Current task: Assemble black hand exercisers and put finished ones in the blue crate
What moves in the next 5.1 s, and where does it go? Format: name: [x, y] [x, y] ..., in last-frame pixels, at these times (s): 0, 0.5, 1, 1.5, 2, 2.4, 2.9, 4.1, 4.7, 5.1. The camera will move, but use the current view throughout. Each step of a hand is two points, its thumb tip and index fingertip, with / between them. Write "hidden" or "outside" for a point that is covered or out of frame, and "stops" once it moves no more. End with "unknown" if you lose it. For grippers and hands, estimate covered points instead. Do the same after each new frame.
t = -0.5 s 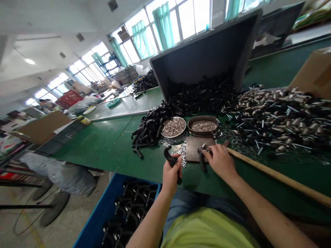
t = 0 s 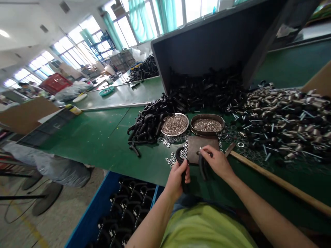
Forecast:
black hooked handle: [183, 167] [188, 158] [186, 156] [188, 161] [195, 151] [192, 158] [192, 158] [194, 153] [193, 152] [192, 158]
black handle with spring and knob: [202, 163] [199, 162] [196, 162] [199, 169] [203, 161] stops
wooden-handled hammer: [272, 177] [272, 177] [272, 177] [272, 177] [272, 177] hidden hidden [274, 175] [246, 165] [246, 172]
left hand: [189, 161]/[187, 166] [205, 164]/[197, 154] [197, 158]/[190, 147] [201, 165]/[190, 147] [204, 155]/[198, 142] [174, 131]/[174, 130] [172, 126]/[172, 127] [198, 152]/[197, 153] [198, 156]/[198, 154] [193, 160]/[192, 157]
right hand: [200, 151]/[201, 152] [198, 154]/[196, 157] [202, 152]/[200, 153] [192, 154]/[194, 158] [198, 148]/[203, 151] [178, 127]/[179, 129] [180, 125]/[179, 124] [238, 160]/[245, 159] [218, 149]/[215, 149] [225, 158]/[221, 155]

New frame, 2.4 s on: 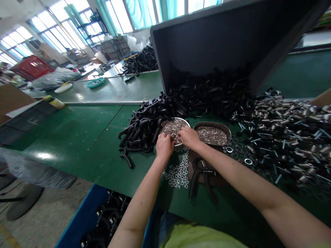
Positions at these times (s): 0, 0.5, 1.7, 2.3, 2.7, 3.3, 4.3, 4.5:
black hooked handle: [195, 176] [195, 176] [196, 169] [196, 167] [194, 174] [199, 173] [208, 177] [208, 177]
black handle with spring and knob: [208, 180] [208, 180] [208, 181] [208, 182] [206, 182] [193, 169] [196, 172] [196, 172]
wooden-handled hammer: hidden hidden [288, 204] [261, 195] [264, 207] [304, 217] [271, 197] [271, 197]
left hand: [175, 142]/[174, 139] [173, 136]/[172, 137] [203, 170]/[201, 171] [203, 176]/[202, 172] [197, 179]/[195, 174] [201, 174]/[201, 165] [211, 138]/[210, 138] [211, 138]/[210, 137]
right hand: [179, 137]/[180, 139] [183, 135]/[180, 133] [248, 182]/[255, 181] [228, 171]/[223, 168] [238, 186]/[231, 178] [250, 182]/[248, 175] [222, 135]/[219, 135] [224, 140]/[222, 139]

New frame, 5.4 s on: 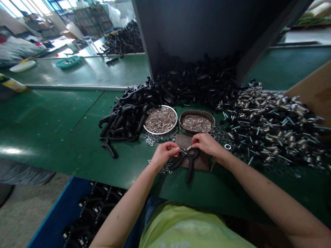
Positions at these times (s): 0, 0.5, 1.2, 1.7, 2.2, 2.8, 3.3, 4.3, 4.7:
black hooked handle: [191, 163] [191, 163] [192, 162] [192, 161] [192, 162] [133, 162] stops
black handle with spring and knob: [179, 160] [181, 159] [183, 152] [181, 156] [181, 157] [122, 161] [124, 163] stops
wooden-handled hammer: [214, 163] [254, 185] [241, 168] [242, 177] [235, 185] [256, 189] stops
black slotted handle: hidden hidden hidden hidden hidden hidden hidden [155, 156] [175, 167]
metal coil spring: hidden hidden hidden hidden hidden hidden hidden [223, 140] [190, 170]
left hand: [182, 149]/[179, 149] [190, 155]/[189, 155] [190, 155]/[187, 151] [186, 161]/[180, 152] [182, 163]/[180, 161] [127, 161]/[125, 160] [163, 148]/[162, 144] [152, 158]/[156, 154] [188, 172]/[186, 165]
right hand: [192, 146]/[192, 146] [222, 165]/[225, 162] [212, 150]/[207, 143] [218, 154]/[211, 145] [209, 165]/[204, 155] [226, 147]/[223, 143] [210, 103]/[208, 103] [220, 141]/[222, 140] [191, 172]/[191, 168]

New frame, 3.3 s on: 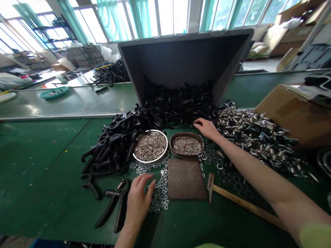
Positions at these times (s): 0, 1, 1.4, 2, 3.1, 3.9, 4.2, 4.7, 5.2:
black slotted handle: hidden [146, 190] [168, 207] [179, 220] [179, 207] [181, 210] [173, 212] [175, 211] [171, 210]
metal coil spring: hidden [213, 163] [184, 209] [187, 197] [181, 186] [184, 189] [173, 186] [167, 187] [165, 189]
left hand: [154, 181]/[153, 176] [143, 194]/[148, 187] [182, 212]/[180, 200] [189, 207]/[186, 205] [177, 188]/[187, 200] [185, 195]/[188, 204] [166, 185]/[179, 198] [171, 190]/[175, 197] [170, 195]/[172, 200]
right hand: [194, 126]/[193, 125] [210, 165]/[212, 162] [185, 213]/[185, 206] [188, 202]/[185, 194] [197, 181]/[197, 184] [202, 161]/[203, 162] [212, 147]/[218, 148] [188, 202]/[181, 198] [182, 199]/[177, 193]

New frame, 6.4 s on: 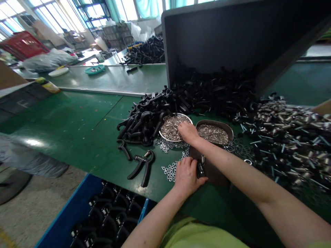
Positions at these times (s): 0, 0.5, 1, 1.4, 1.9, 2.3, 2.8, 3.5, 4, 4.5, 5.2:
wooden-handled hammer: [298, 222] [298, 222] [298, 222] [298, 222] [298, 222] [298, 222] [293, 218] [287, 214] [275, 204] [276, 210] [304, 233]
black slotted handle: [200, 169] [200, 169] [201, 172] [202, 171] [194, 171] [197, 176] [202, 168] [201, 172] [201, 173] [202, 171] [218, 181]
metal coil spring: [203, 159] [203, 160] [204, 160] [204, 161] [201, 157] [200, 160] [206, 159] [208, 163] [207, 165] [210, 163] [220, 162]
adjusting screw with black knob: hidden hidden hidden hidden hidden [192, 162] [198, 169] [206, 178] [206, 178] [207, 177] [216, 177]
left hand: [206, 180]/[197, 164] [205, 179]/[198, 165] [207, 180]/[202, 161] [208, 181]/[204, 161] [198, 159]/[198, 160] [189, 160]/[201, 167] [209, 174]/[206, 162] [207, 183]/[201, 166] [208, 184]/[201, 166] [208, 184]/[201, 166] [155, 150]/[152, 147]
right hand: [180, 129]/[178, 131] [201, 156]/[200, 159] [203, 162]/[202, 164] [217, 138]/[219, 136] [220, 138]/[219, 139] [206, 168]/[207, 169] [208, 166]/[205, 163] [250, 190]/[255, 190] [231, 175]/[222, 167] [242, 182]/[236, 171] [214, 170]/[212, 167]

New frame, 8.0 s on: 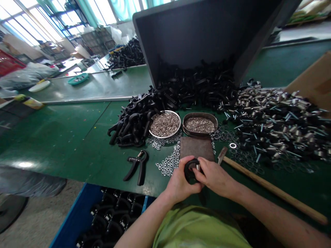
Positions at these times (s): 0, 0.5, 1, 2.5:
black slotted handle: [201, 189] [197, 168] [197, 168] [198, 165]
metal coil spring: [198, 167] [193, 152] stops
black hooked handle: [188, 175] [186, 164] [186, 164] [184, 156]
left hand: [201, 185]/[193, 157] [174, 140]/[173, 136] [168, 130]/[168, 131] [190, 155]/[189, 157]
right hand: [194, 167]/[196, 168] [188, 141]/[190, 144] [169, 126]/[168, 126] [237, 168]/[241, 167]

